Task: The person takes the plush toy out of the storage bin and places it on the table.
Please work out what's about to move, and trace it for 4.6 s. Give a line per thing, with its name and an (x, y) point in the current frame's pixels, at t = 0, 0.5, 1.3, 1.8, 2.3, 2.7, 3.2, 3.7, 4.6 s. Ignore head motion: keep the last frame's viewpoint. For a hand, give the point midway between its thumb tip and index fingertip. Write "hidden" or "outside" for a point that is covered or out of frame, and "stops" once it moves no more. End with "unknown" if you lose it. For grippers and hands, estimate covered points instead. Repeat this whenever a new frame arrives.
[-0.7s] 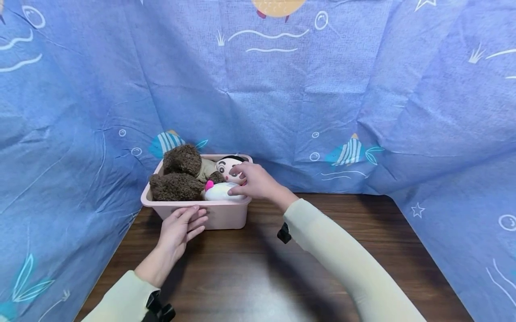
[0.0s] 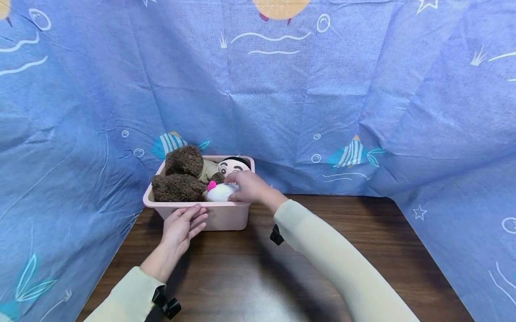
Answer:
pink and white panda plush with yellow glasses: (223, 193) (222, 192) (230, 174) (269, 160) (284, 176) (279, 187) (277, 185) stops
right hand: (225, 192) (225, 188) (237, 154) (279, 141) (293, 157) (286, 170) (284, 168) (289, 167) (239, 165)

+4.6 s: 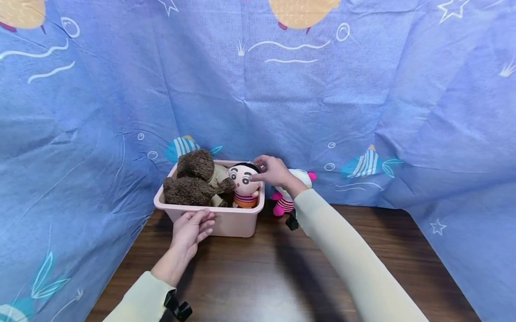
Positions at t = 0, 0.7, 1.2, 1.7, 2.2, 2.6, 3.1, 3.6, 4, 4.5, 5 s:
cartoon boy plush in striped shirt: (245, 184) (245, 183) (246, 174) (255, 160) (292, 162) (330, 175) (340, 201) stops
right hand: (251, 170) (248, 170) (253, 160) (266, 146) (305, 146) (346, 160) (353, 185) (353, 186) (353, 184) (354, 180) (317, 169)

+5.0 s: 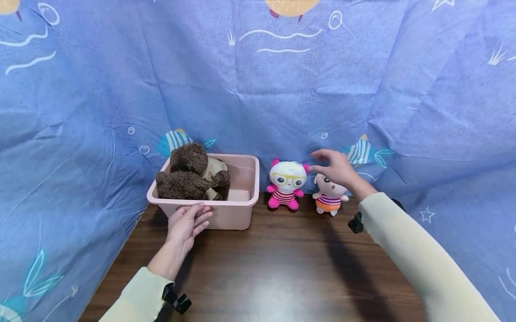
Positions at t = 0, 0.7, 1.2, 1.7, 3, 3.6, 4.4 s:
brown teddy bear in beige shirt: (186, 187) (186, 187) (183, 187) (182, 187) (187, 181) (190, 170) (229, 153)
right hand: (310, 162) (207, 175) (186, 183) (188, 182) (190, 165) (197, 144) (250, 112)

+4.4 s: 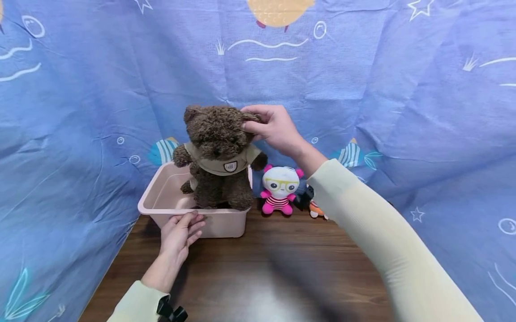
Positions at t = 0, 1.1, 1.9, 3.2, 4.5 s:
brown teddy bear in beige shirt: (220, 159) (287, 207) (289, 238) (285, 234) (282, 234)
right hand: (240, 118) (313, 175) (307, 209) (300, 202) (252, 163)

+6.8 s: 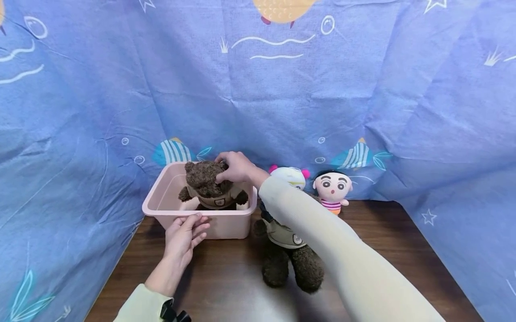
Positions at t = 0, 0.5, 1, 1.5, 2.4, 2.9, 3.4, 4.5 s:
brown teddy bear in beige shirt: (212, 191) (216, 188) (221, 180) (233, 161) (300, 163) (345, 186) (366, 217) (354, 241)
right hand: (213, 170) (219, 165) (231, 154) (250, 130) (331, 121) (378, 142) (396, 179) (373, 214)

